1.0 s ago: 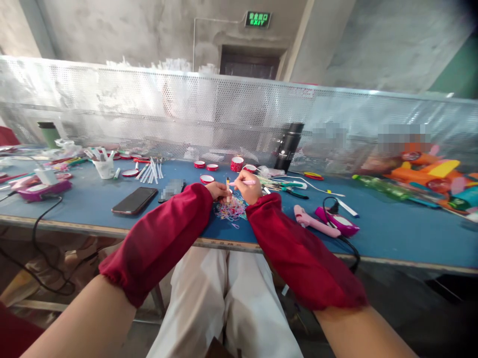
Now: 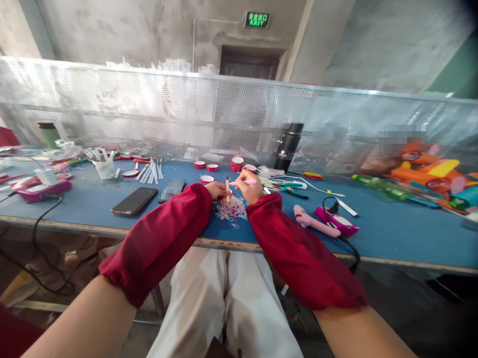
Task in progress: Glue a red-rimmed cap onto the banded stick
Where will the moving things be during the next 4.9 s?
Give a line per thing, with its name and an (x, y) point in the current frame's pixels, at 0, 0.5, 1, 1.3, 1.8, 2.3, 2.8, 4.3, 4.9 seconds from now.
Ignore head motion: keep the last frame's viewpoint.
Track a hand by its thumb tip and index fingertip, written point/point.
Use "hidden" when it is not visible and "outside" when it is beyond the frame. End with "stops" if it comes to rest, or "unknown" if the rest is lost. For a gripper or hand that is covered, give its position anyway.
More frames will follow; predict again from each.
left hand: (237, 194)/(229, 197) (236, 194)/(229, 197) (236, 194)/(229, 197) (236, 194)/(229, 198) (235, 194)/(229, 198) (236, 194)/(229, 198) (236, 195)/(228, 199) (236, 194)/(233, 193) (234, 189)/(232, 188)

